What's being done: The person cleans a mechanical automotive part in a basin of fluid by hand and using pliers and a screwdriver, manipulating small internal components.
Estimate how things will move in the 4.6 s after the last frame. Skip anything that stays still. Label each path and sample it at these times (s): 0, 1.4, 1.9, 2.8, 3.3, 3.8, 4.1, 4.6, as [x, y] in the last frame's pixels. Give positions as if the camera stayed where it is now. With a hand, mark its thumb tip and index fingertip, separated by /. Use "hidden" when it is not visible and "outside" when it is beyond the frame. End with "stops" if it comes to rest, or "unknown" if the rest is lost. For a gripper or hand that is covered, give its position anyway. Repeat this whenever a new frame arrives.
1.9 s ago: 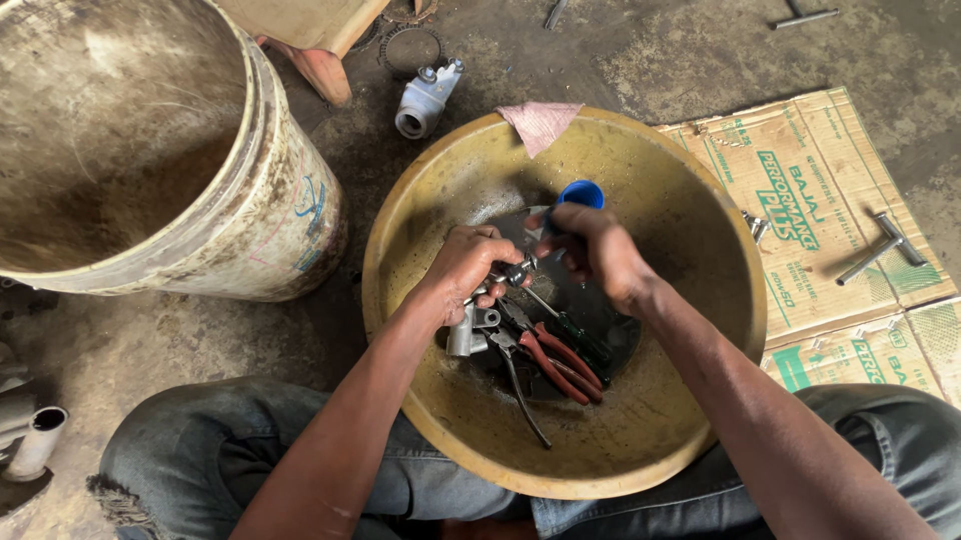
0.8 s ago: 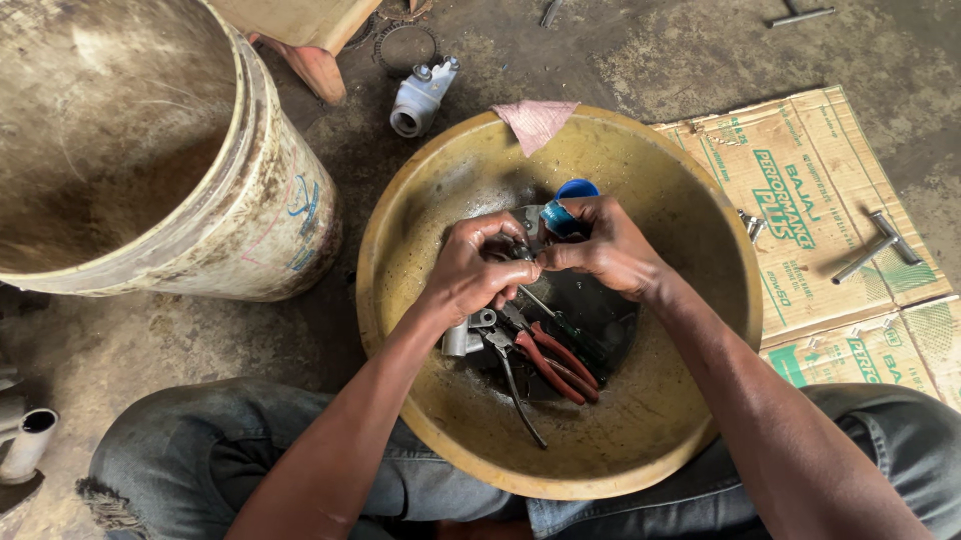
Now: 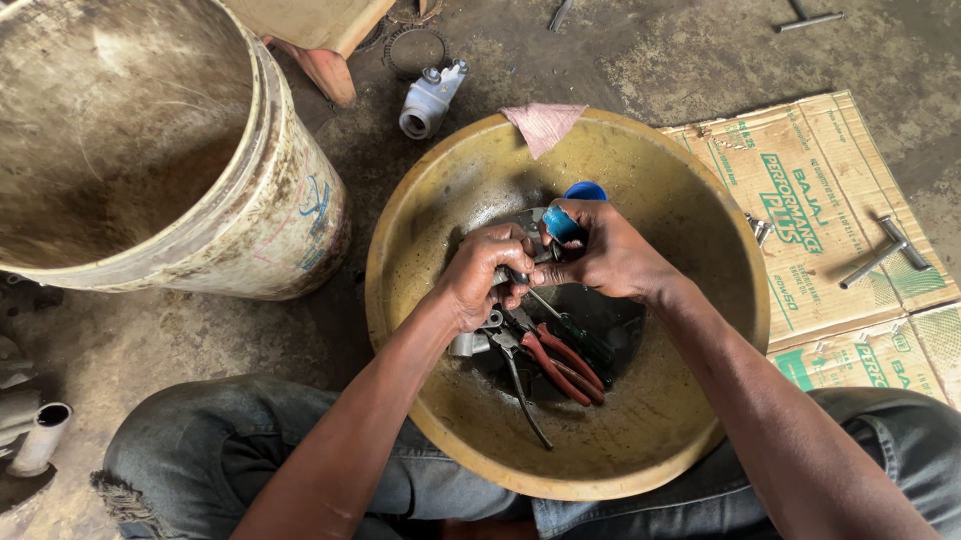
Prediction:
small teal sandpaper piece: [562, 224] hidden hidden hidden hidden hidden hidden [562, 204]
left hand: [524, 264]/[529, 258] [515, 295]/[530, 268] [518, 286]/[512, 268] [522, 293]/[511, 268] [529, 304]/[521, 281] [526, 301]/[520, 272] [548, 310]/[538, 288] [523, 295]/[509, 269]
right hand: [535, 281]/[535, 245] [551, 282]/[529, 275] [564, 239]/[552, 223] [536, 246]/[541, 250] [536, 244]/[547, 244] [540, 236]/[552, 240] [545, 223]/[556, 222] [558, 209]/[556, 202]

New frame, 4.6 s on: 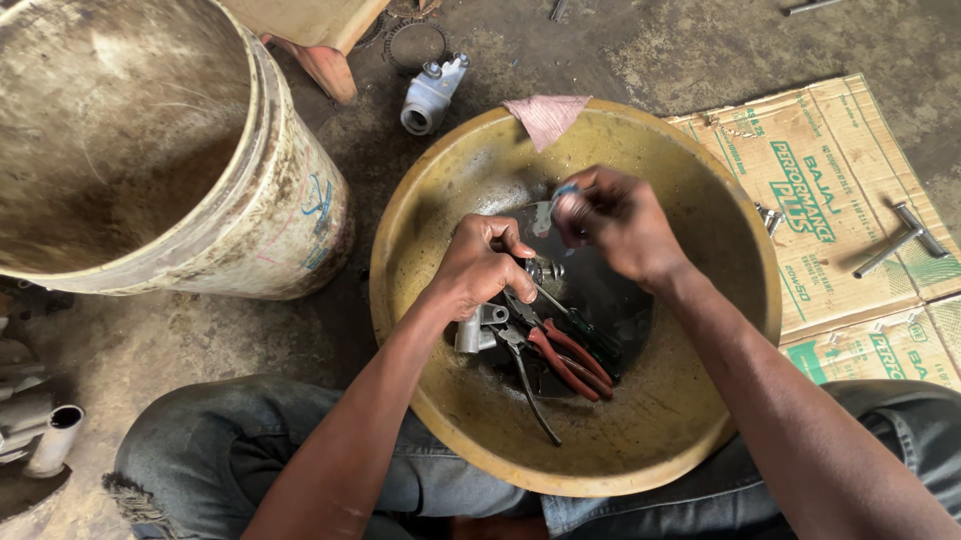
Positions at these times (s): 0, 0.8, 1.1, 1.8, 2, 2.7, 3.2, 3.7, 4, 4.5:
small metal piston with push rod: [508, 252] [519, 248] [516, 264] [519, 261] [518, 266] [521, 260] [523, 259] [522, 267] stops
small teal sandpaper piece: [565, 199] hidden hidden hidden hidden hidden [569, 285] hidden hidden hidden
left hand: [527, 292]/[513, 266] [522, 269]/[505, 244] [520, 265]/[501, 245] [508, 248]/[511, 249] [511, 252]/[524, 258] [520, 261]/[502, 248] [522, 271]/[502, 257] [522, 277]/[514, 267] [535, 261]/[541, 255] [515, 255]/[505, 250]
right hand: [561, 204]/[559, 197] [533, 248]/[541, 245] [536, 247]/[539, 240] [537, 257]/[535, 242] [545, 265]/[535, 253] [541, 259]/[540, 246] [543, 257]/[539, 249] [541, 251]/[542, 244] [542, 244]/[540, 232] [538, 270]/[535, 252]

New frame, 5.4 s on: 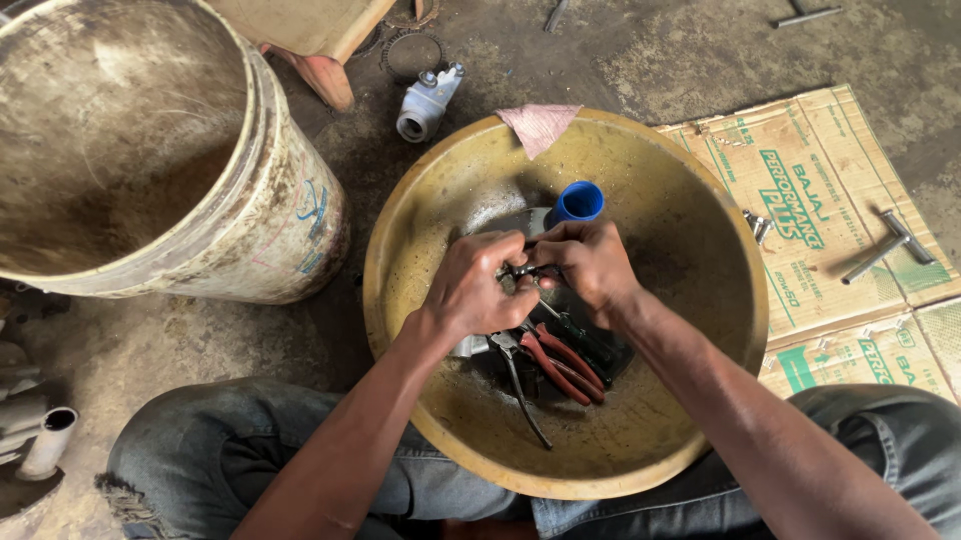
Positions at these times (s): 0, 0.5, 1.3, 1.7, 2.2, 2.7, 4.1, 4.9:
small metal piston with push rod: [524, 272] [528, 271] [510, 257] [484, 233] [501, 241] [509, 246] [463, 228] hidden
blue ribbed plastic cup: [577, 206] [577, 206] [577, 206] [577, 206] [576, 222] [608, 307] [519, 270] [224, 243]
left hand: [518, 279]/[512, 276] [532, 274]/[518, 274] [512, 268]/[502, 256] [510, 241]/[498, 249] [512, 239]/[521, 218] [513, 250]/[526, 232] [481, 222]/[495, 213] [356, 167]/[360, 156]
right hand: [534, 256]/[532, 249] [538, 254]/[534, 247] [572, 231]/[565, 228] [607, 296]/[618, 260] [584, 235]/[583, 192] [564, 291]/[592, 265] [553, 265]/[553, 228] [407, 184]/[442, 154]

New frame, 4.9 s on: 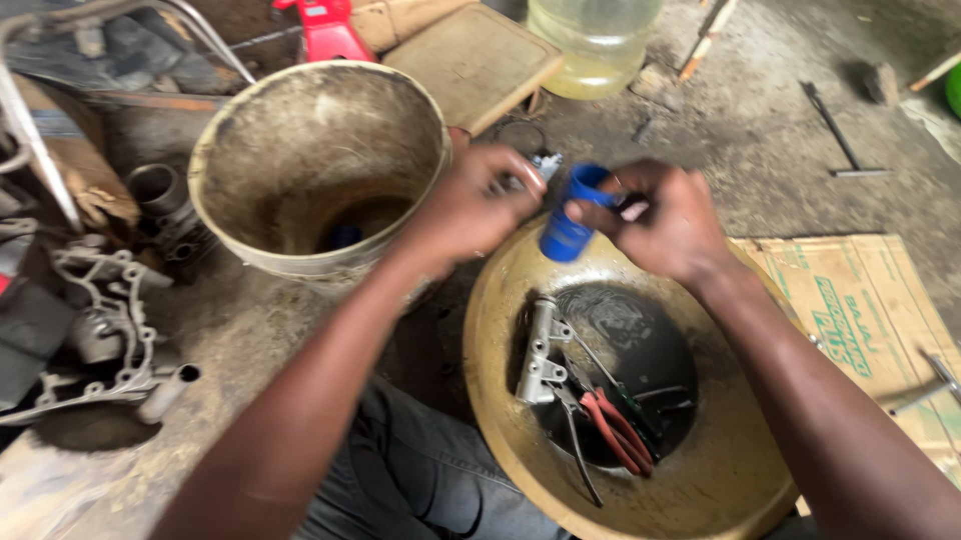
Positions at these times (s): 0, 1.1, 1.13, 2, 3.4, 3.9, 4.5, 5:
blue ribbed plastic cup: [575, 214] [426, 270] [425, 268] [418, 285] [693, 312] [644, 295] [680, 275] [728, 168]
dirty white bucket: [321, 183] [421, 204] [423, 204] [440, 214] [332, 182] stops
left hand: [530, 196]/[532, 189] [303, 146]/[273, 163] [302, 148]/[276, 165] [307, 192]/[292, 199] [605, 253]/[599, 243] [586, 264]/[591, 254] [601, 257]/[602, 254] [594, 266]/[596, 244]
right hand: [573, 214]/[596, 199] [422, 245]/[439, 235] [424, 243]/[441, 236] [435, 270]/[445, 273] [676, 284]/[648, 275] [671, 316]/[649, 294] [707, 278]/[689, 264] [739, 170]/[731, 164]

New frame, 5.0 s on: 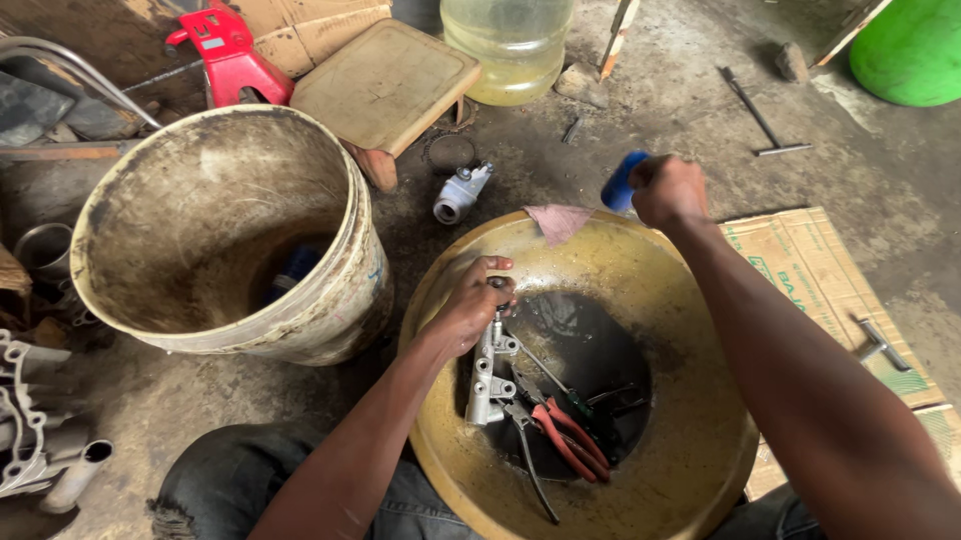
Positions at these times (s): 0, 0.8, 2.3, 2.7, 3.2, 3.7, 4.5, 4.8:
small metal piston with push rod: [499, 285] [497, 284] [522, 321] [518, 309] [518, 305] [527, 312] [533, 304] [538, 303]
blue ribbed plastic cup: [625, 181] [599, 196] stops
left hand: [511, 291]/[511, 268] [511, 282]/[515, 274] [525, 309]/[541, 320] [520, 300]/[529, 284] [527, 317]/[531, 292] [517, 307]/[518, 279] [508, 320]/[514, 290] [499, 317]/[509, 286]
right hand: [640, 179]/[634, 173] [609, 196]/[605, 191] [532, 336]/[513, 311] [529, 321]/[547, 289] [536, 326]/[535, 326] [546, 327]/[533, 313] [561, 314]/[552, 302] [565, 305]/[555, 292]

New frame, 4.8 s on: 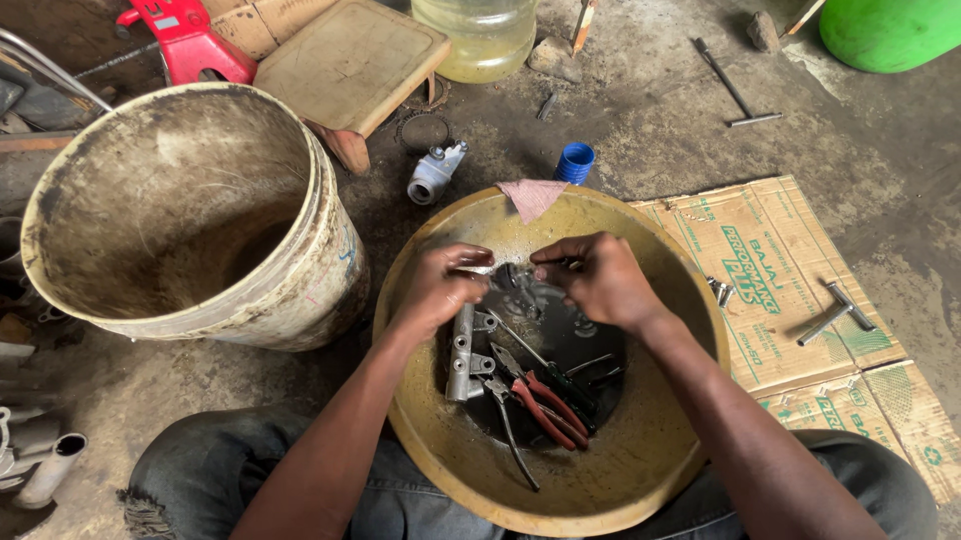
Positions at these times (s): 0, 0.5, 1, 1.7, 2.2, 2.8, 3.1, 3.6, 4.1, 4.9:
small metal piston with push rod: [518, 276] [514, 316] [508, 290] [510, 291] [509, 284] [508, 280] [530, 294] [712, 207] [713, 257] [724, 264]
silver master cylinder body: [461, 353] [461, 353] [461, 353] [461, 353] [461, 353] [461, 353] [461, 353] [461, 353] [461, 353] [458, 325]
left hand: [480, 292]/[489, 261] [469, 272]/[471, 265] [468, 273]/[470, 265] [469, 272]/[472, 264] [472, 272]/[474, 261] [470, 292]/[475, 287] [471, 283]/[475, 283] [483, 290]/[481, 284] [482, 292]/[480, 283] [476, 316]/[462, 274]
right hand: [544, 277]/[534, 265] [521, 309]/[523, 308] [530, 287]/[530, 299] [528, 283]/[526, 288] [528, 282]/[531, 282] [533, 272]/[539, 288] [535, 290]/[539, 296] [733, 200]/[737, 198] [746, 254]/[747, 261] [573, 317]/[591, 313]

